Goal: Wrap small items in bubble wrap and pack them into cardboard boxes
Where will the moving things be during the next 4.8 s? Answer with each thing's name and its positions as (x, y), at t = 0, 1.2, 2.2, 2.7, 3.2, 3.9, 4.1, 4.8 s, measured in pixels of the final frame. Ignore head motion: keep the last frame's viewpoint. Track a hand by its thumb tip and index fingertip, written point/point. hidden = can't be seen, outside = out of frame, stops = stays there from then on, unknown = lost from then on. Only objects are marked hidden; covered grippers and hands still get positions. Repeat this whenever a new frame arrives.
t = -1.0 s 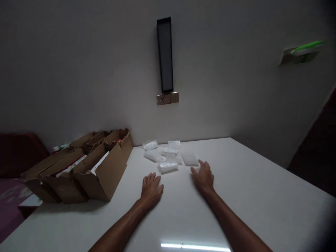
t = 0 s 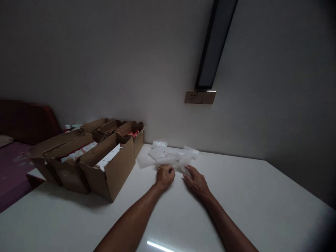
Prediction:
open cardboard box containing a white product carton: (109, 169) (125, 195) (160, 212) (182, 185) (181, 180) (178, 178) (178, 178) (175, 177)
clear bubble wrap sheet: (184, 162) (190, 165) hidden hidden hidden (237, 216) outside outside
left hand: (175, 171)/(173, 171) (109, 202)/(119, 194) (137, 238)/(131, 207) (156, 207)/(154, 193) (150, 199)/(153, 187) (145, 195)/(150, 187) (146, 197)/(149, 183) (148, 197)/(148, 179)
right hand: (186, 174)/(184, 167) (183, 168)/(178, 161) (204, 233)/(188, 216) unknown

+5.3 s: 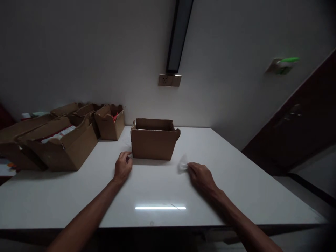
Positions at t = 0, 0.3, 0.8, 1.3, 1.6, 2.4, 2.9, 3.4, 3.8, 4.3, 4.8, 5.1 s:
open cardboard box containing a white product carton: (154, 141) (154, 141) (154, 141) (154, 141) (154, 141) (157, 142) (155, 142) (122, 148) (106, 151) (120, 149) (126, 148) (126, 149)
clear bubble wrap sheet: (184, 166) (215, 175) (174, 197) (166, 193) (165, 183) (165, 183) (165, 183) (165, 183) (162, 177) (173, 146) stops
long bubble wrap pouch: hidden hidden hidden hidden hidden hidden hidden (154, 129) (154, 129) (154, 129) (161, 120) (174, 137)
left hand: (129, 159)/(132, 154) (155, 173)/(153, 160) (171, 202)/(162, 181) (162, 205)/(160, 200) (142, 164)/(143, 152) (140, 148)/(147, 144) (130, 159)/(130, 143) (104, 161)/(97, 153) (99, 168)/(89, 162) (111, 167)/(103, 161) (113, 167)/(107, 161) (113, 166)/(106, 159)
right hand: (189, 167)/(186, 168) (216, 159)/(206, 158) (195, 168)/(192, 158) (179, 219)/(169, 204) (182, 196)/(173, 179) (176, 146)/(174, 148) (180, 146)/(185, 135) (145, 163)/(142, 149) (159, 179)/(155, 172) (171, 135)/(170, 133) (164, 122)/(163, 124) (181, 131)/(180, 137)

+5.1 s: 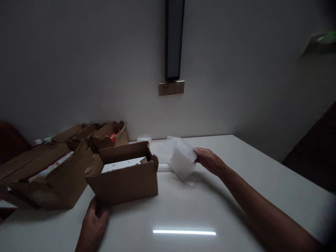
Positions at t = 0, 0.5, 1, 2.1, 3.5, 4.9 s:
long bubble wrap pouch: (182, 160) (209, 194) outside (178, 236) outside outside
left hand: (108, 202)/(102, 191) (133, 245)/(127, 220) outside (161, 243)/(157, 225) outside/(166, 243) outside/(146, 233)
right hand: (191, 149)/(190, 155) (224, 173)/(219, 184) (216, 177)/(217, 189) outside/(201, 244) outside outside

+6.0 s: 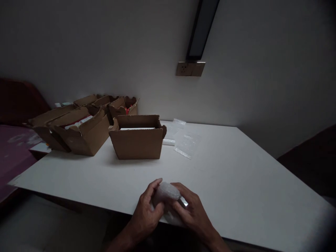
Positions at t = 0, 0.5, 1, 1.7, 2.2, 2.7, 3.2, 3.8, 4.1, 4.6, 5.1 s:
open cardboard box containing a white product carton: (138, 139) (138, 139) (138, 139) (139, 136) (161, 155) (166, 160) (165, 156) (164, 154) stops
long bubble wrap pouch: (167, 194) (167, 193) (175, 195) (183, 192) (185, 198) (219, 203) (201, 124) (179, 135) (171, 139) (171, 140) (161, 137)
left hand: (163, 201)/(163, 182) (158, 203)/(164, 186) (145, 156)/(149, 143) (144, 132)/(149, 125) (166, 153)/(175, 149) (151, 157)/(161, 154) (137, 157)/(141, 151) (138, 159)/(142, 152) stops
right hand: (171, 198)/(165, 191) (172, 195)/(168, 185) (182, 191)/(180, 188) (192, 190)/(188, 185) (196, 196)/(189, 191) (236, 195)/(228, 187) (207, 124)/(210, 119) (183, 133)/(183, 134) (173, 138)/(179, 143) (174, 138)/(181, 144) (167, 136)/(171, 142)

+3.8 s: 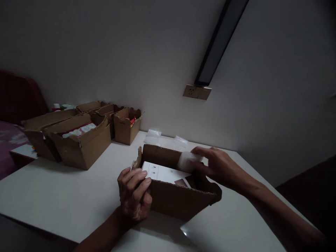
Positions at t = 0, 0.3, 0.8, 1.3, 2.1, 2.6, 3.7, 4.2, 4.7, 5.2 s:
long bubble wrap pouch: (189, 162) (179, 164) (178, 164) (168, 160) hidden hidden hidden (157, 161) stops
right hand: (194, 160)/(193, 161) (181, 163)/(188, 170) (182, 162)/(190, 172) (175, 160)/(179, 167) (164, 164)/(154, 164) (162, 166)/(153, 164) (159, 160)/(172, 169) (163, 162)/(173, 170) (160, 163)/(169, 173) (162, 161)/(167, 168)

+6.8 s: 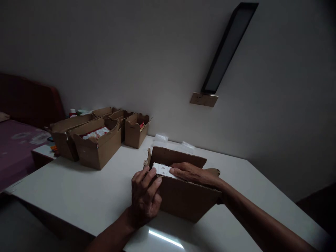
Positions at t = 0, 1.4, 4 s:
open cardboard box containing a white product carton: (182, 186) (180, 186) (198, 212)
left hand: (152, 189)/(161, 180) (152, 189)/(161, 180) (160, 224)/(154, 201)
right hand: (171, 169)/(175, 180) (222, 178)/(217, 175) unknown

